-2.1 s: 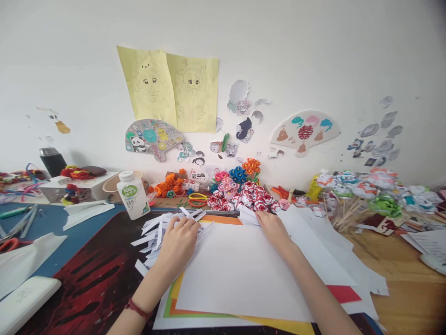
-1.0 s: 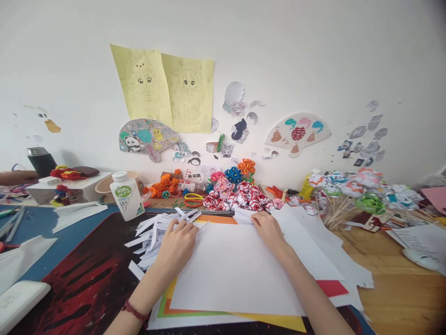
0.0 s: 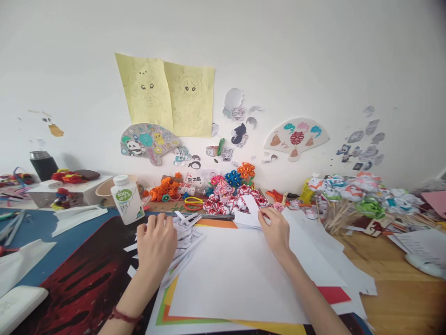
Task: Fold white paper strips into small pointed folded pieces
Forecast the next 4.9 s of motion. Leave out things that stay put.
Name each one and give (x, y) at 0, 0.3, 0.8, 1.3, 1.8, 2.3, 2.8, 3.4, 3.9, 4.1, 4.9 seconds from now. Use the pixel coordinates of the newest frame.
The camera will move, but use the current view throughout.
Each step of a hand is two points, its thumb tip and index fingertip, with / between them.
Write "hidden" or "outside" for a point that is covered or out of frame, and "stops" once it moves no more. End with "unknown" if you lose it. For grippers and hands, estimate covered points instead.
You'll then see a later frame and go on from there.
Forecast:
white paper strip: (253, 208) (220, 225) (217, 237) (220, 242) (219, 247) (218, 251) (215, 265) (215, 273) (216, 274) (217, 273) (222, 264)
left hand: (173, 224)/(177, 222) (206, 236)/(207, 227) (220, 243)/(225, 248) (223, 247)/(224, 260) (221, 243)/(222, 250) (221, 243)/(220, 252) (216, 240)/(216, 247) (215, 242)/(216, 251) (216, 242)/(215, 256) (218, 243)/(216, 256) (220, 246)/(220, 257)
right hand: (261, 213)/(257, 213) (230, 228)/(229, 231) (215, 249)/(215, 252) (222, 238)/(223, 239) (223, 238)/(227, 246) (223, 238)/(227, 249) (219, 244)/(225, 256) (217, 251)/(223, 262) (218, 250)/(225, 261) (220, 247)/(226, 259) (225, 241)/(231, 253)

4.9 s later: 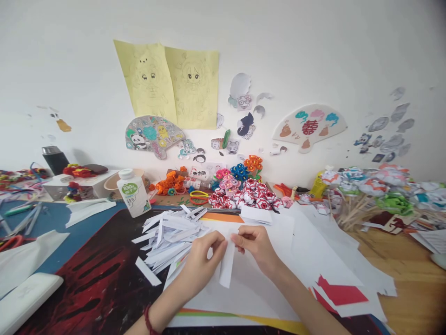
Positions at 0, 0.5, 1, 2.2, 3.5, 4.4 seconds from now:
white paper strip: (228, 260) (231, 255) (238, 243) (224, 258) (229, 246) (232, 243)
right hand: (232, 237)/(238, 249) (235, 233)/(242, 246) (244, 223)/(248, 235) (230, 237)/(236, 250) (236, 229)/(232, 235) (234, 231)/(233, 238)

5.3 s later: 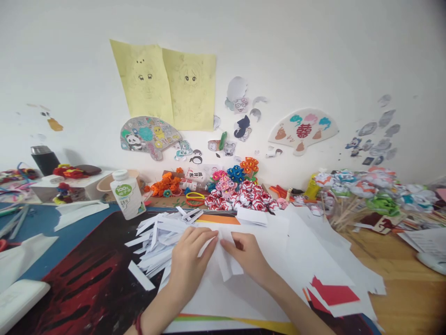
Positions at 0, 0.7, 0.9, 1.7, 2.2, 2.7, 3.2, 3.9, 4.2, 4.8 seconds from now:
white paper strip: (227, 255) (229, 251) (229, 253) (230, 255) (231, 255) (229, 255) (230, 261) (232, 264) stops
left hand: (214, 240)/(218, 236) (219, 238)/(218, 238) (219, 238)/(217, 239) (217, 238)/(218, 242) (218, 238)/(218, 241) (216, 237)/(217, 240) (216, 238)/(219, 243) (218, 240)/(217, 244) stops

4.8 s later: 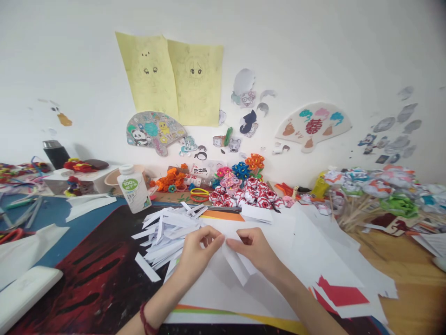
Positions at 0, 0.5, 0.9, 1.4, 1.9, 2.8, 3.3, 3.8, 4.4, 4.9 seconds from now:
white paper strip: (238, 261) (238, 261) (238, 263) (241, 261) (241, 261) (239, 269) (237, 272) (241, 265) (244, 261) (232, 223)
left hand: (223, 236)/(222, 243) (222, 234)/(221, 244) (223, 236)/(219, 251) (225, 237)/(221, 252) (226, 239)/(223, 255) (222, 239)/(219, 253) (220, 240)/(216, 252) (222, 245)/(217, 256) (224, 237)/(223, 247) (218, 227)/(214, 233)
right hand: (229, 239)/(251, 244) (228, 241)/(251, 246) (228, 242)/(251, 247) (228, 239)/(253, 244) (232, 237)/(251, 246) (227, 247)/(247, 251) (225, 249)/(245, 255) (229, 240)/(240, 251) (233, 239)/(247, 247) (234, 228)/(234, 221)

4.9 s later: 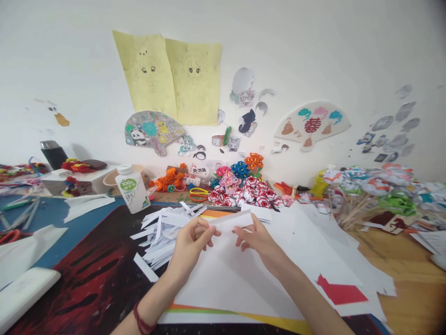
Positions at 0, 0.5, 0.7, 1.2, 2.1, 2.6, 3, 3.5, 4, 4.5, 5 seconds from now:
left hand: (217, 227)/(212, 232) (227, 237)/(224, 241) (229, 241)/(227, 246) (219, 244)/(227, 241) (220, 234)/(219, 225) (225, 237)/(222, 242) (226, 236)/(221, 241) (225, 234)/(220, 243) stops
right hand: (233, 227)/(233, 220) (230, 232)/(232, 241) (229, 234)/(232, 244) (234, 233)/(241, 244) (227, 239)/(224, 240) (227, 243)/(224, 244) (228, 245)/(225, 246) (227, 243)/(224, 250) (226, 241)/(223, 248) (227, 238)/(224, 244) (228, 239)/(230, 245)

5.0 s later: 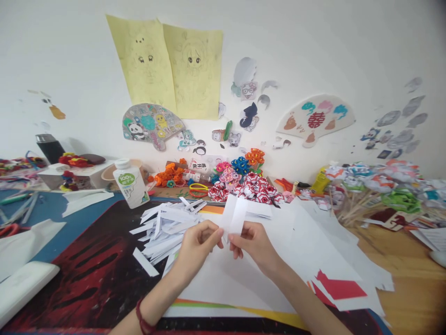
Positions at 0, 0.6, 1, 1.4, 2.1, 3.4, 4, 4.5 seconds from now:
white paper strip: (233, 218) (233, 217) (234, 216) (234, 218) (237, 219) (239, 223) (233, 239) (228, 256)
left hand: (224, 230)/(221, 241) (228, 235)/(223, 247) (232, 239)/(228, 252) (227, 235)/(222, 249) (224, 235)/(222, 252) (221, 232)/(216, 251) (224, 235)/(224, 244) (215, 235)/(217, 237)
right hand: (228, 235)/(230, 241) (229, 235)/(231, 239) (231, 234)/(233, 241) (229, 237)/(231, 242) (229, 234)/(230, 241) (226, 239)/(227, 250) (230, 230)/(230, 236) (220, 241)/(241, 248)

